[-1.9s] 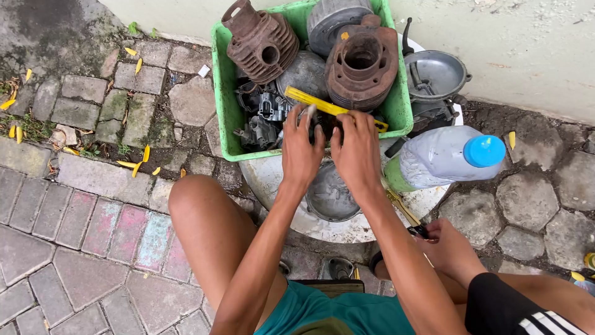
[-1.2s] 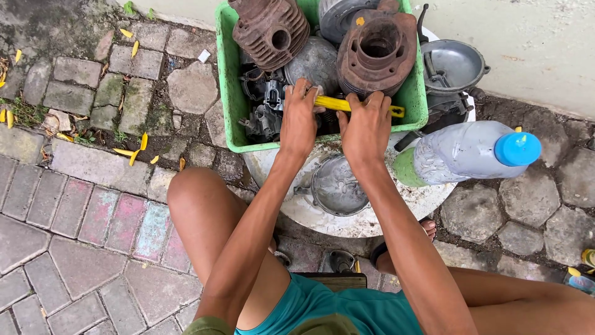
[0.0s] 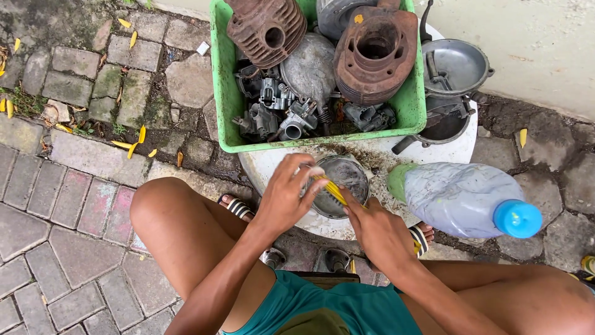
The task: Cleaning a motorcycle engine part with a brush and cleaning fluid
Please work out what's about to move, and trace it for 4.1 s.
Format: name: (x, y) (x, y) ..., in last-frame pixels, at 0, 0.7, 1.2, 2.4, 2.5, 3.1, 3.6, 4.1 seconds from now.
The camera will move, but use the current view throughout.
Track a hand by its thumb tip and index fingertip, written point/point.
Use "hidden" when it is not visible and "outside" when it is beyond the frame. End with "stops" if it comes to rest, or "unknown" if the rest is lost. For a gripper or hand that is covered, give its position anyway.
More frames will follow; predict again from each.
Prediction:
yellow-handled wire brush: (358, 212) (378, 207) (368, 205) (356, 195) (349, 219) (351, 215) (365, 197) (372, 208)
round grey metal engine cover: (337, 187) (332, 180) (328, 189) (324, 182) stops
left hand: (325, 182)/(322, 171) (333, 214)/(337, 205) (303, 172)/(312, 189) (327, 213)/(303, 167) (322, 214)/(301, 170) (324, 213)/(306, 178) (334, 215)/(308, 172) (331, 218)/(310, 172)
right hand: (348, 210)/(343, 193) (371, 212)/(379, 193) (365, 212)/(364, 185) (343, 198)/(341, 172) (336, 220)/(329, 194) (346, 222)/(342, 199) (360, 205)/(359, 188) (370, 217)/(366, 204)

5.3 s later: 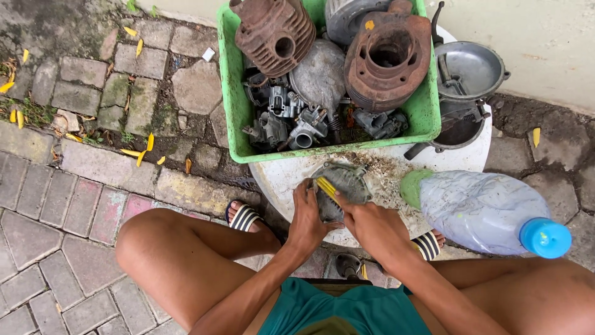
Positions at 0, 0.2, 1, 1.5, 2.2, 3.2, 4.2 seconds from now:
yellow-handled wire brush: (358, 210) (365, 195) (361, 220) (367, 221) (368, 217) (376, 210) (367, 229)
left hand: (342, 228)/(316, 192) (343, 227)/(315, 194) (339, 226)/(319, 190) (328, 190)/(323, 172) (340, 225)/(317, 184) (338, 220)/(316, 182) (329, 213)/(311, 188)
right hand: (345, 222)/(338, 216) (355, 203)/(349, 187) (350, 224)/(346, 218) (358, 222)/(352, 216) (358, 220)/(352, 212) (368, 216)/(360, 200) (352, 232)/(344, 208)

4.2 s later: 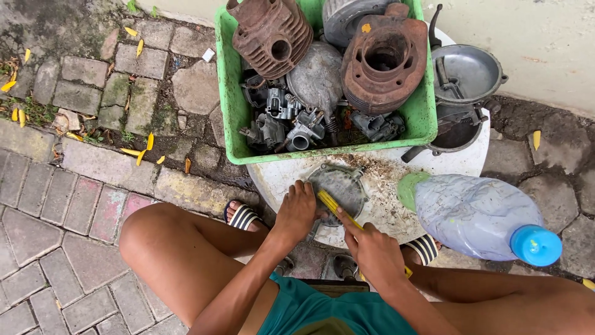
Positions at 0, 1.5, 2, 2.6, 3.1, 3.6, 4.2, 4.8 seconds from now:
yellow-handled wire brush: (363, 232) (369, 243) (378, 242) (383, 247) (388, 239) (401, 247) (379, 236) (361, 221)
left hand: (325, 215)/(307, 190) (328, 222)/(320, 238) (330, 222)/(325, 243) (325, 217)/(326, 238) (328, 216)/(326, 239) (326, 218)/(320, 240) (334, 233)/(323, 237) (315, 220)/(305, 213)
right hand: (347, 235)/(340, 210) (353, 247)/(351, 224) (363, 243)/(362, 222) (370, 247)/(370, 230) (382, 240)/(386, 220) (390, 247)/(390, 226) (372, 238)/(366, 216) (353, 228)/(349, 200)

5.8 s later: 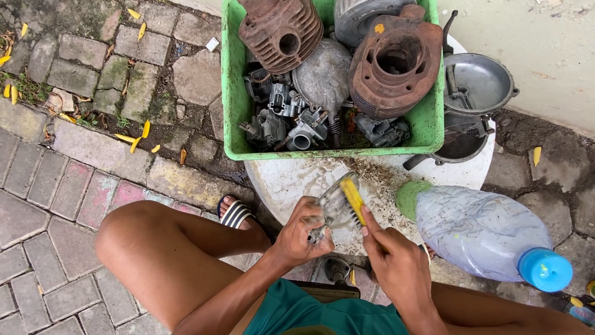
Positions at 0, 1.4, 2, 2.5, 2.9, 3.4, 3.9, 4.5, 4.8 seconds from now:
yellow-handled wire brush: (370, 227) (377, 236) (368, 228) (352, 239) (361, 215) (349, 221) (338, 235) (368, 215) (373, 212)
round grey metal engine cover: (332, 202) (336, 210) (331, 205) (331, 201) (325, 196) (315, 194) (315, 192) (331, 202) (332, 202)
left hand: (332, 237)/(320, 225) (320, 244)/(314, 242) (318, 238)/(311, 235) (316, 228)/(311, 224) (314, 219)/(307, 218) (298, 207)/(296, 212) (299, 208)/(295, 212) (318, 235)/(312, 235) (319, 237)/(309, 236)
right hand: (365, 238)/(368, 209) (371, 247)/(373, 224) (360, 237)/(364, 214) (341, 243)/(343, 223) (353, 223)/(358, 201) (342, 224)/(347, 206) (332, 235)/(335, 219) (363, 224)/(361, 201) (367, 222)/(364, 203)

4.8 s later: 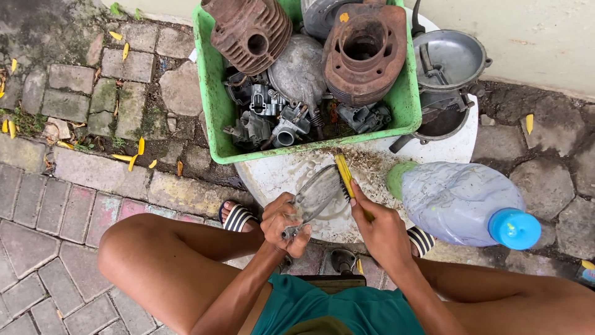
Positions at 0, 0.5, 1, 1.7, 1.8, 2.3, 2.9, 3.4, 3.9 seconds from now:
yellow-handled wire brush: (359, 199) (360, 205) (352, 212) (348, 201) (351, 194) (345, 197) (342, 209) (361, 216) (358, 211)
round grey metal engine cover: (317, 194) (318, 199) (318, 198) (311, 188) (310, 187) (308, 182) (325, 185) (334, 192) (339, 188)
left hand: (308, 228)/(299, 229) (308, 230)/(299, 221) (306, 231)/(304, 231) (300, 209)/(297, 202) (297, 210)/(295, 202) (294, 191)/(300, 171) (293, 199)/(306, 176) (325, 191)/(314, 176) (334, 188)/(317, 170)
right hand: (354, 210)/(350, 192) (354, 216)/(348, 192) (348, 222)/(341, 202) (343, 210)/(337, 190) (349, 204)/(343, 183) (338, 210)/(341, 180) (336, 223)/(334, 198) (355, 232)/(352, 197) (354, 226)/(353, 197)

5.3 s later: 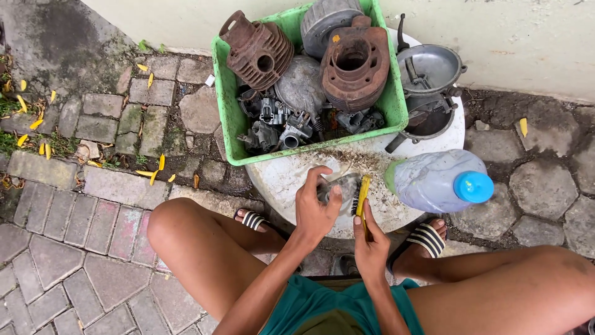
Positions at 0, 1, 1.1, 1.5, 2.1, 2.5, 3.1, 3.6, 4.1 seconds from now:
yellow-handled wire brush: (362, 214) (346, 233) (342, 229) (342, 226) (344, 228) (339, 225) (347, 216) (347, 221) (358, 215)
round grey metal engine cover: (338, 193) (323, 209) (316, 207) (312, 201) (308, 193) (309, 191) (308, 191) (319, 196) (337, 191)
left hand: (337, 192)/(330, 176) (322, 179)/(321, 175) (312, 181)/(313, 177) (303, 185)/(312, 191) (285, 194)/(298, 188) (290, 193)/(303, 190) (279, 186)/(296, 185) (320, 176)/(320, 181) (355, 157)/(345, 165)
right hand: (356, 222)/(367, 202) (340, 242)/(346, 215) (336, 243)/(342, 214) (339, 238)/(343, 213) (335, 232)/(331, 216) (330, 227)/(328, 215) (347, 221)/(344, 205) (343, 225)/(345, 209) (355, 223)/(359, 208)

